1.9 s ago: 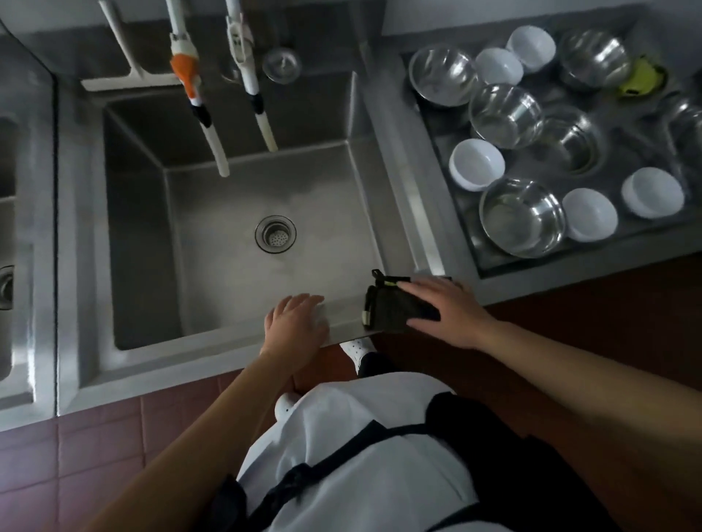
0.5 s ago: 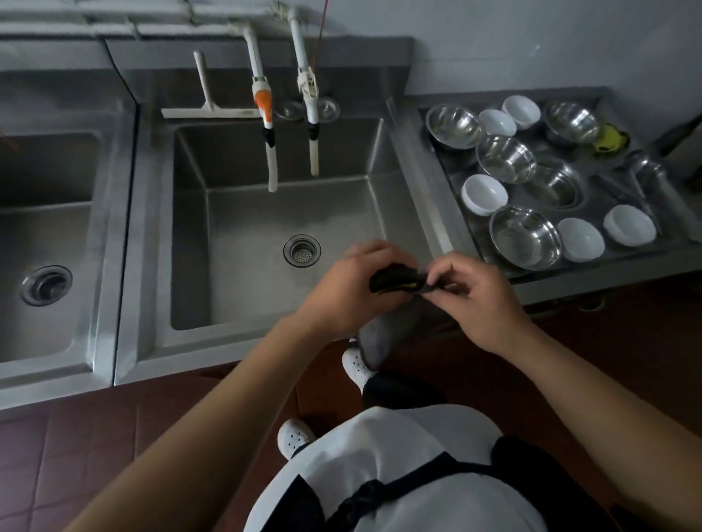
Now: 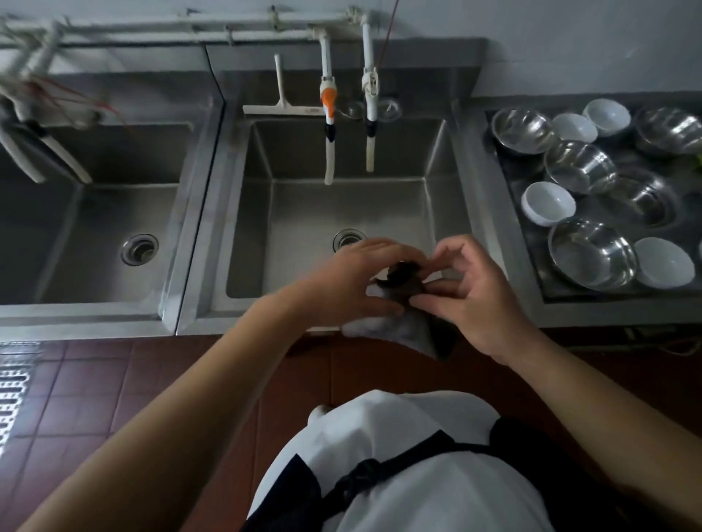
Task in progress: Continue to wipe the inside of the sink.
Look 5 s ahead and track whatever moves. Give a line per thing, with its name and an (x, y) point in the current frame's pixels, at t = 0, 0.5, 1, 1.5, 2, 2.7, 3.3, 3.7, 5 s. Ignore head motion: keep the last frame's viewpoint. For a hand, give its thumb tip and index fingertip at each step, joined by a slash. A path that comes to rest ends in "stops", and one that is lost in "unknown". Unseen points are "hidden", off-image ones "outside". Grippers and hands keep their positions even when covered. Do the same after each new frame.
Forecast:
dark gray cloth: (404, 314) (472, 323) (469, 317) (526, 346) (484, 300) (493, 315) hidden hidden hidden
left hand: (399, 303)/(425, 257) (445, 334)/(455, 305) (403, 324)/(420, 302) (469, 338)/(479, 319) (477, 339)/(458, 298) (410, 288)/(399, 258) outside outside outside
right hand: (412, 300)/(430, 260) (466, 323)/(495, 288) (493, 321)/(489, 306) (539, 317)/(542, 312) (480, 332)/(481, 293) (432, 277)/(428, 252) outside outside outside

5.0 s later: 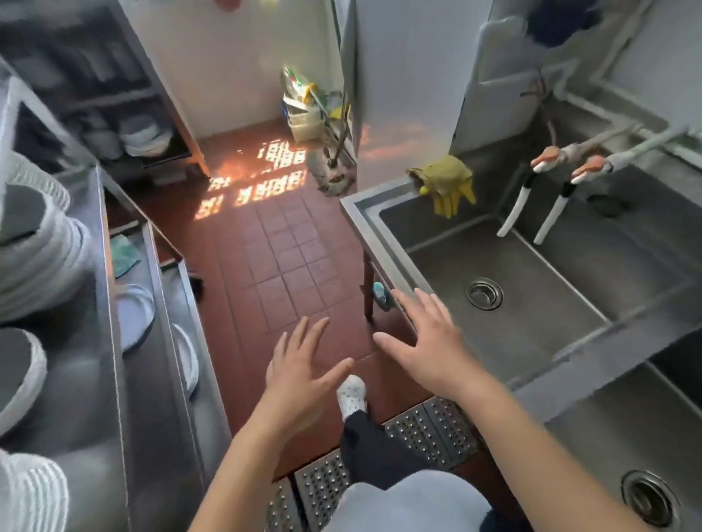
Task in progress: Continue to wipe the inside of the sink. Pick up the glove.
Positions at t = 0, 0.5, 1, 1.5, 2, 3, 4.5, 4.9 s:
yellow rubber gloves bundled with a yellow rag: (445, 182) (445, 182) (435, 182) (438, 193) (425, 184) (431, 169) outside hidden
left hand: (352, 361)/(330, 315) (317, 186)/(308, 175) (394, 143)/(398, 158) (422, 146)/(423, 157) (417, 153)/(413, 150) (408, 108)/(422, 92) unknown
right hand: (379, 337)/(395, 290) (353, 176)/(369, 162) (433, 151)/(452, 153) (445, 156)/(462, 155) (444, 161)/(447, 157) (429, 124)/(462, 91) unknown

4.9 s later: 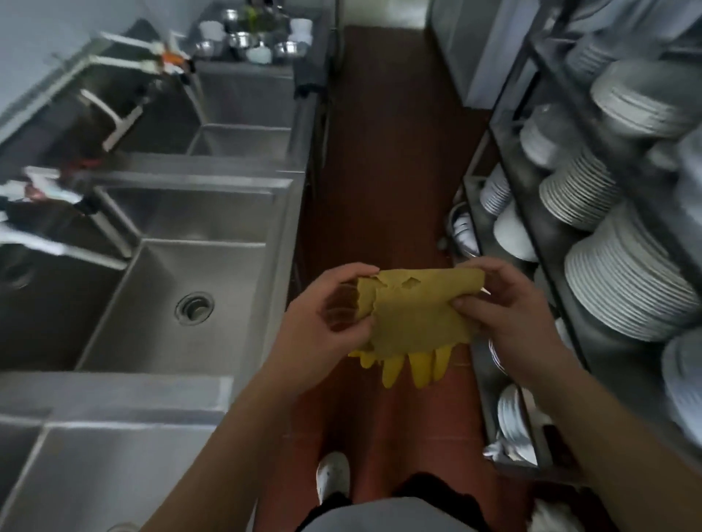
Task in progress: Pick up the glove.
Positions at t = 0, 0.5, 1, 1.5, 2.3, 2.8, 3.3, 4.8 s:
yellow rubber gloves bundled with a yellow rag: (415, 321) (430, 147) (382, 64) (350, 32) (327, 34) (323, 34) (316, 36) (315, 72)
left hand: (374, 316)/(375, 267) (408, 136)/(408, 108) (367, 66)/(364, 46) (338, 28)/(334, 13) (322, 37)/(310, 24) (316, 32)/(305, 22) (307, 36)/(296, 25) (314, 81)/(308, 77)
right hand: (454, 301)/(461, 266) (452, 141)/(456, 120) (397, 60)/(398, 40) (361, 30)/(359, 18) (323, 31)/(314, 27) (316, 29)/(308, 22) (312, 27)/(302, 25) (318, 59)/(311, 59)

